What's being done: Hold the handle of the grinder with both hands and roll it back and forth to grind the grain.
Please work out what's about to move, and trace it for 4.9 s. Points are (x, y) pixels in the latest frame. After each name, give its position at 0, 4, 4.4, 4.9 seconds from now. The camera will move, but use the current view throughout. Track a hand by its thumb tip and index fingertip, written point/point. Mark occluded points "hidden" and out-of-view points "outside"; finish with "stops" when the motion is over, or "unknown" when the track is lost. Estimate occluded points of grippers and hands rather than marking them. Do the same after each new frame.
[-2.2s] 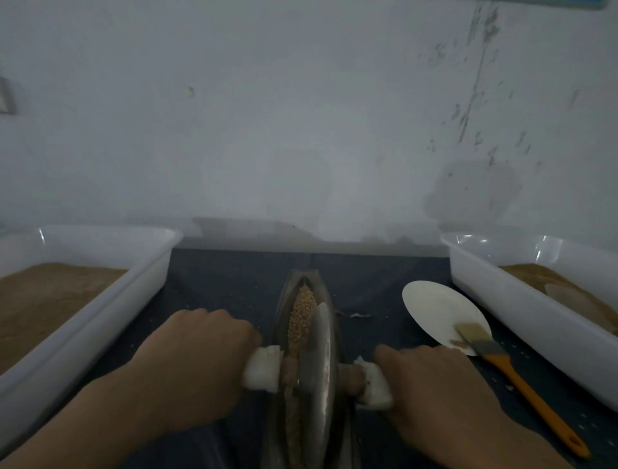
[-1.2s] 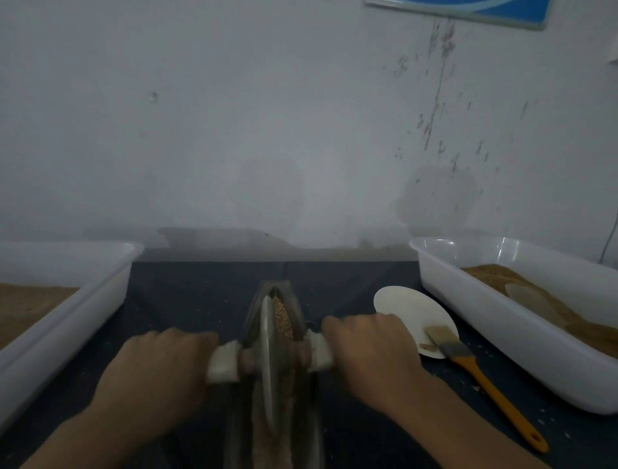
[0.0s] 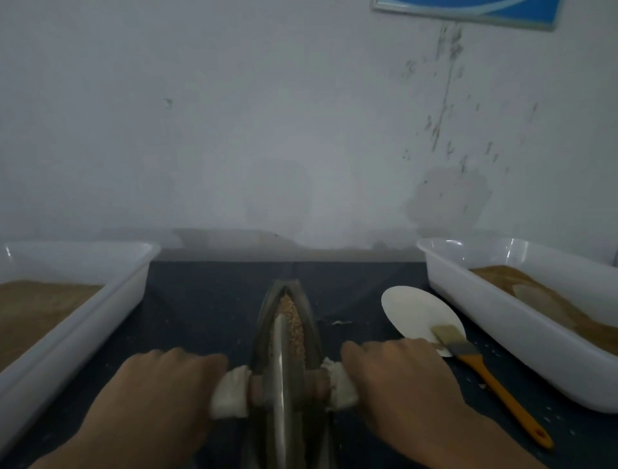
metal grinding wheel with wooden handles: (283, 389) (282, 358) (284, 355) (288, 336)
left hand: (230, 394)/(219, 388) (233, 360)/(221, 349) (217, 404)/(218, 370) (243, 343)/(231, 333)
right hand: (368, 409)/(363, 383) (345, 368)/(348, 352) (343, 372)/(345, 352) (329, 340)/(334, 328)

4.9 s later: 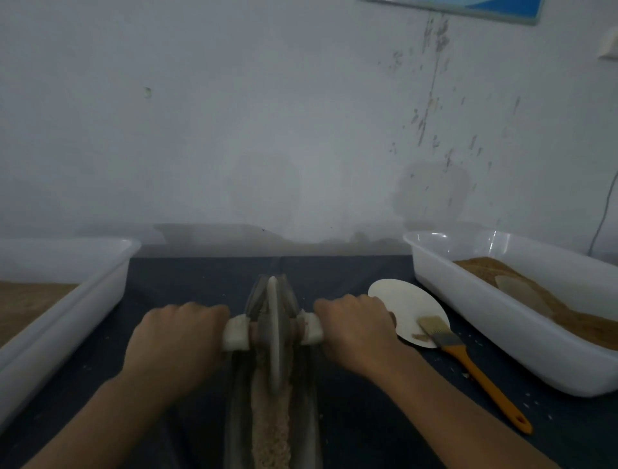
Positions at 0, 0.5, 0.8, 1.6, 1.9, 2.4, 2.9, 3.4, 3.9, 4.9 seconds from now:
metal grinding wheel with wooden handles: (274, 332) (272, 382) (273, 329) (275, 325) (273, 388) (274, 330) (269, 347) (274, 376) (276, 352) (271, 371)
left hand: (228, 340)/(215, 330) (222, 403)/(202, 381) (229, 341)/(214, 333) (232, 330)/(217, 325) (230, 391)/(217, 377) (233, 337)/(220, 327) (230, 355)/(212, 348) (222, 381)/(205, 374) (232, 358)/(219, 349) (226, 381)/(212, 362)
right hand: (316, 334)/(321, 322) (345, 404)/(348, 381) (315, 334)/(320, 318) (318, 328)/(321, 312) (329, 379)/(328, 363) (313, 332)/(320, 317) (318, 343)/(321, 334) (325, 378)/(331, 366) (320, 354)/(326, 344) (325, 369)/(329, 357)

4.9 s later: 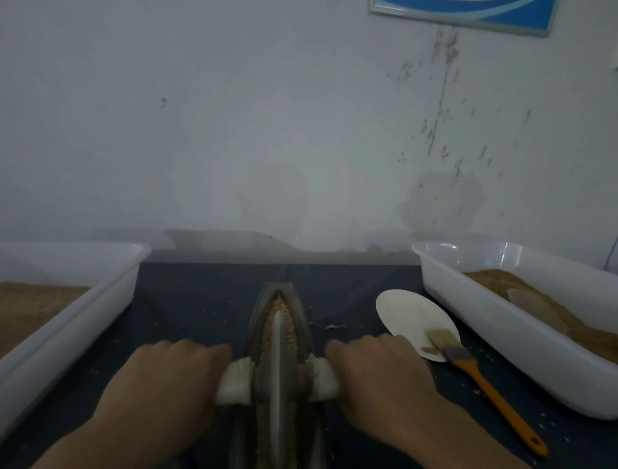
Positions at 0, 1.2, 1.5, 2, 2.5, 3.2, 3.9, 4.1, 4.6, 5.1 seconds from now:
metal grinding wheel with wooden handles: (277, 381) (275, 356) (284, 380) (278, 380) (281, 346) (278, 338) (272, 337) (276, 360) (275, 335) (276, 378)
left hand: (231, 389)/(218, 370) (229, 363)/(217, 356) (221, 390)/(212, 376) (220, 393)/(207, 384) (232, 354)/(219, 349) (233, 349)/(221, 343) (234, 347)/(221, 343) (233, 372)/(218, 366) (233, 348)/(220, 341) (220, 395)/(209, 374)
right hand: (331, 380)/(336, 368) (323, 355)/(325, 340) (345, 399)/(349, 382) (342, 388)/(347, 375) (322, 347)/(331, 334) (322, 337)/(326, 326) (318, 332)/(320, 321) (324, 355)/(325, 343) (325, 331)/(325, 323) (347, 399)/(346, 375)

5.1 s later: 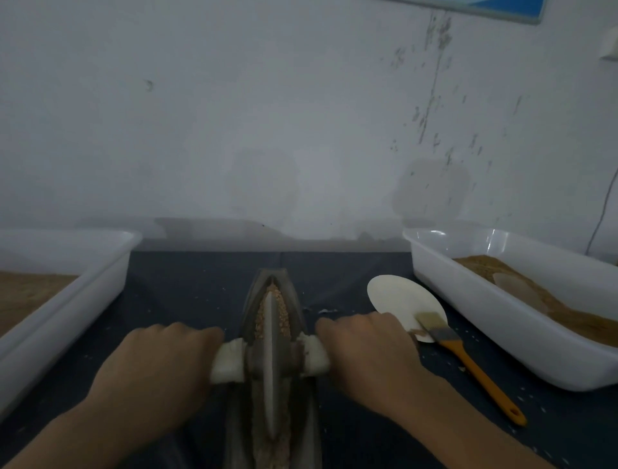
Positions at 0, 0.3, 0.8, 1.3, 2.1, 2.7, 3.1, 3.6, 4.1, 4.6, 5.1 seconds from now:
metal grinding wheel with wooden handles: (270, 360) (265, 320) (271, 343) (266, 372) (270, 379) (270, 356) (267, 334) (277, 378) (273, 342) (272, 319) (279, 373)
left hand: (216, 376)/(204, 356) (225, 330)/(214, 324) (219, 367)/(208, 348) (220, 381)/(213, 359) (220, 385)/(207, 367) (222, 365)/(203, 359) (223, 357)/(211, 340) (221, 379)/(207, 370) (220, 349)/(208, 340) (221, 334)/(211, 325) (183, 423)/(191, 387)
right hand: (339, 378)/(338, 355) (316, 315)/(313, 303) (326, 355)/(326, 335) (334, 384)/(333, 362) (331, 374)/(330, 359) (330, 353)/(327, 337) (321, 337)/(321, 321) (347, 403)/(345, 377) (323, 351)/(324, 333) (319, 319)/(319, 308) (352, 398)/(349, 375)

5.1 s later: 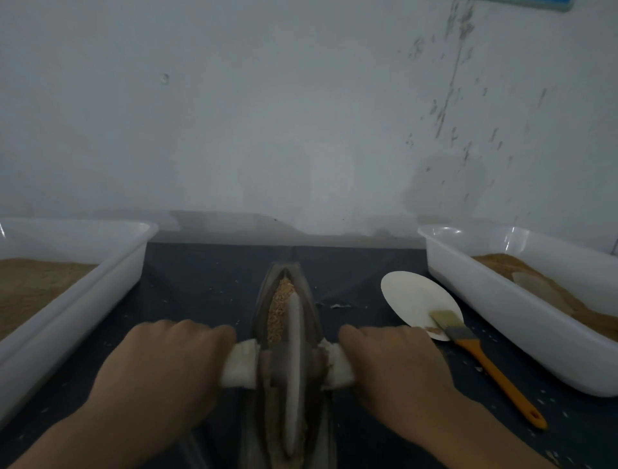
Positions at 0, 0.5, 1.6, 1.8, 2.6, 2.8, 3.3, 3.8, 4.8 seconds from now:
metal grinding wheel with wooden handles: (293, 366) (285, 339) (286, 344) (287, 311) (284, 311) (286, 342) (285, 307) (297, 349) (286, 310)
left hand: (198, 411)/(206, 375) (233, 348)/(220, 337) (229, 355)/(219, 339) (232, 319)/(226, 312) (235, 318)/(225, 313) (231, 353)/(219, 342) (235, 315)/(226, 310) (236, 347)/(229, 331) (245, 319)/(231, 312)
right hand: (365, 393)/(363, 370) (338, 343)/(339, 328) (363, 370)/(356, 350) (347, 325)/(343, 311) (359, 333)/(349, 313) (362, 358)/(355, 340) (344, 306)/(339, 294) (358, 365)/(362, 351) (342, 312)/(339, 298)

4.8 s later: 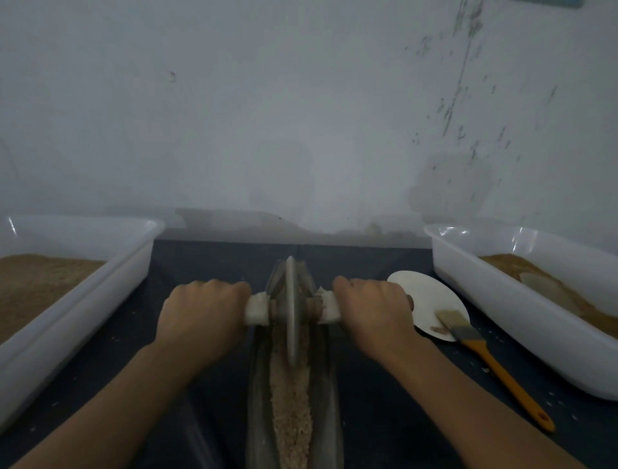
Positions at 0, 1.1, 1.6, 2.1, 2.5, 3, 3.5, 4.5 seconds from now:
metal grinding wheel with wooden handles: (292, 308) (296, 367) (290, 320) (290, 325) (295, 345) (292, 305) (293, 355) (290, 309)
left hand: (251, 317)/(238, 309) (238, 372)/(223, 358) (248, 324)/(234, 319) (241, 329)/(236, 320) (233, 355)/(230, 340) (239, 307)/(239, 300) (203, 408)/(216, 369) (219, 343)/(225, 320)
right hand: (348, 311)/(345, 297) (378, 388)/(374, 370) (344, 330)/(342, 312) (354, 345)/(350, 328) (357, 362)/(354, 343) (348, 311)/(345, 297) (380, 356)/(368, 349) (343, 309)/(341, 295)

